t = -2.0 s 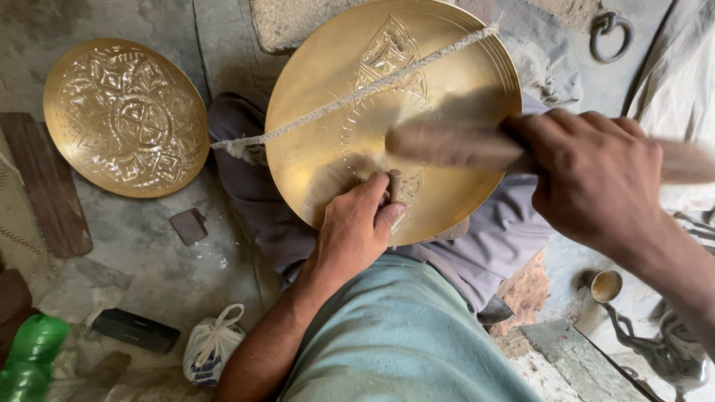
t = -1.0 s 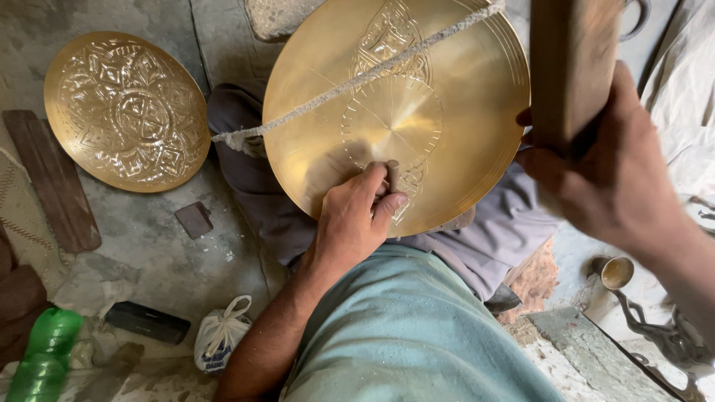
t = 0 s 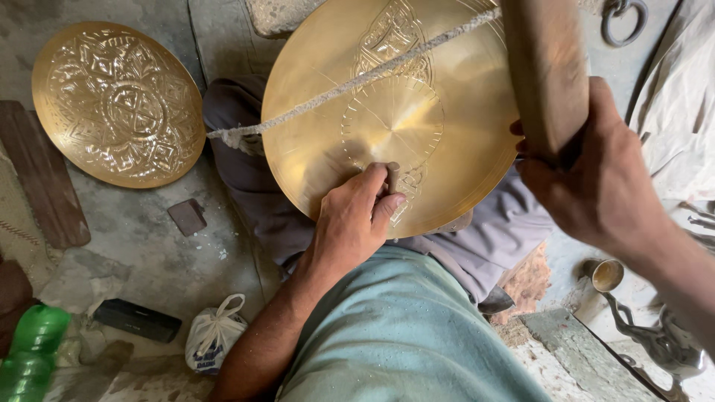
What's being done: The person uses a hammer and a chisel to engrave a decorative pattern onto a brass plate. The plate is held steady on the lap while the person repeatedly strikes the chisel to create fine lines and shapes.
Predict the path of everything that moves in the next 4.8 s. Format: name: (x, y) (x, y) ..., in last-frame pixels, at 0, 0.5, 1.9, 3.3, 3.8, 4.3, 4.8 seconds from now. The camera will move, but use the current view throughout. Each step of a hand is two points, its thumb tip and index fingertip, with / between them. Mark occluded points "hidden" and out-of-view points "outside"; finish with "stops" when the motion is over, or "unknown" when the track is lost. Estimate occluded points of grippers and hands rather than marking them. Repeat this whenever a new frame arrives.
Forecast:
wooden mallet stick: (553, 100) (533, 163) (539, 182) (564, 119) (560, 121) (523, 181) (532, 149)
right hand: (549, 155)/(535, 106) (539, 163)/(528, 130) (560, 205)/(549, 157) (525, 172)/(530, 130) (539, 172)/(533, 125) (528, 186)/(526, 149) (534, 171)/(530, 119)

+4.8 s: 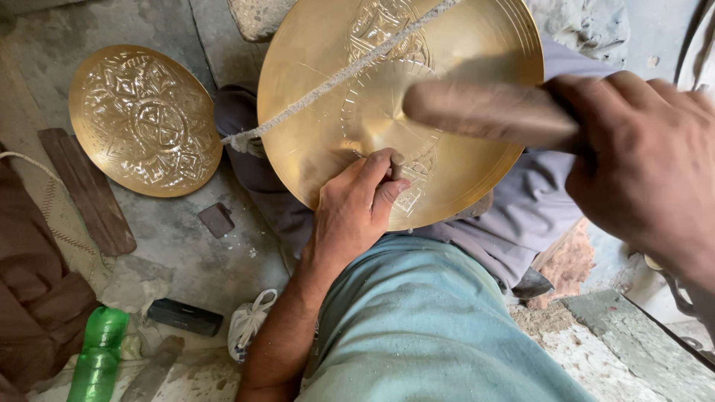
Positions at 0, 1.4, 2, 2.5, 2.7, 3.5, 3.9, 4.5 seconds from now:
wooden mallet stick: (553, 121) (546, 159) (556, 143) (584, 106) (566, 138) (567, 173) (562, 170) (605, 188)
small engraving chisel: (393, 171) (395, 174) (389, 168) (393, 167) (393, 165) (220, 202) (286, 189) (447, 152)
left hand: (406, 179)/(395, 155) (406, 182)/(398, 156) (401, 179)/(392, 154) (406, 175)/(395, 152) (404, 176)/(395, 153) (238, 198)/(213, 193) (303, 187)/(284, 175) (452, 172)/(464, 141)
right hand: (557, 144)/(549, 88) (563, 178)/(559, 122) (590, 154)/(577, 118) (577, 138)/(571, 83) (570, 151)/(569, 97) (534, 186)/(583, 164) (527, 181)/(573, 162) (539, 221)/(560, 193)

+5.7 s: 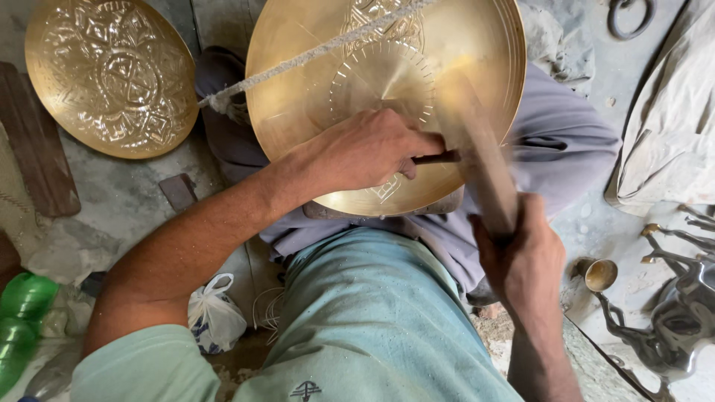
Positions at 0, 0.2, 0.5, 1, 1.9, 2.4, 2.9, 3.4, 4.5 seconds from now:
wooden mallet stick: (492, 190) (603, 179) (536, 175) (505, 167) (527, 157) (465, 156) (516, 155) (545, 140) (531, 147)
small engraving chisel: (425, 159) (427, 156) (422, 158) (421, 159) (410, 155) (402, 152) stops
left hand: (417, 163)/(452, 154) (417, 169)/(441, 144) (413, 165)/(439, 147) (411, 166)/(431, 152) (401, 169)/(418, 146) (398, 167)/(417, 142) (395, 169)/(403, 144) (401, 166)/(404, 143) (405, 163)/(402, 143)
right hand: (478, 222)/(514, 207) (505, 207)/(539, 197) (497, 199)/(543, 197) (485, 206)/(528, 192) (486, 184)/(526, 174) (480, 194)/(499, 163) (482, 174)/(533, 165) (500, 183)/(539, 156) (494, 162)/(539, 145)

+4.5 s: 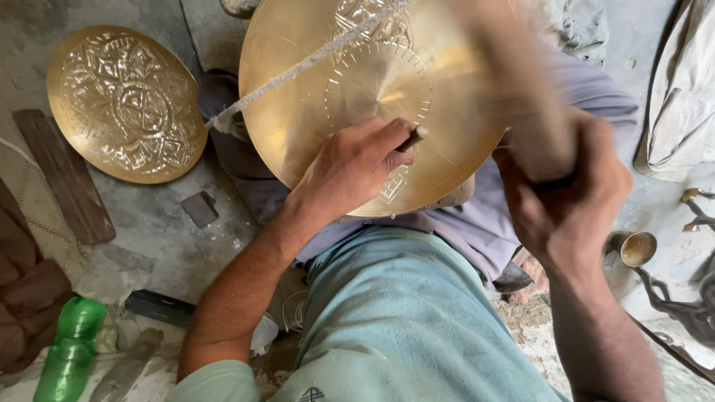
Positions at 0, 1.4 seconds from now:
wooden mallet stick: (538, 128) (490, 101)
right hand: (502, 148)/(547, 125) (537, 116)/(544, 92)

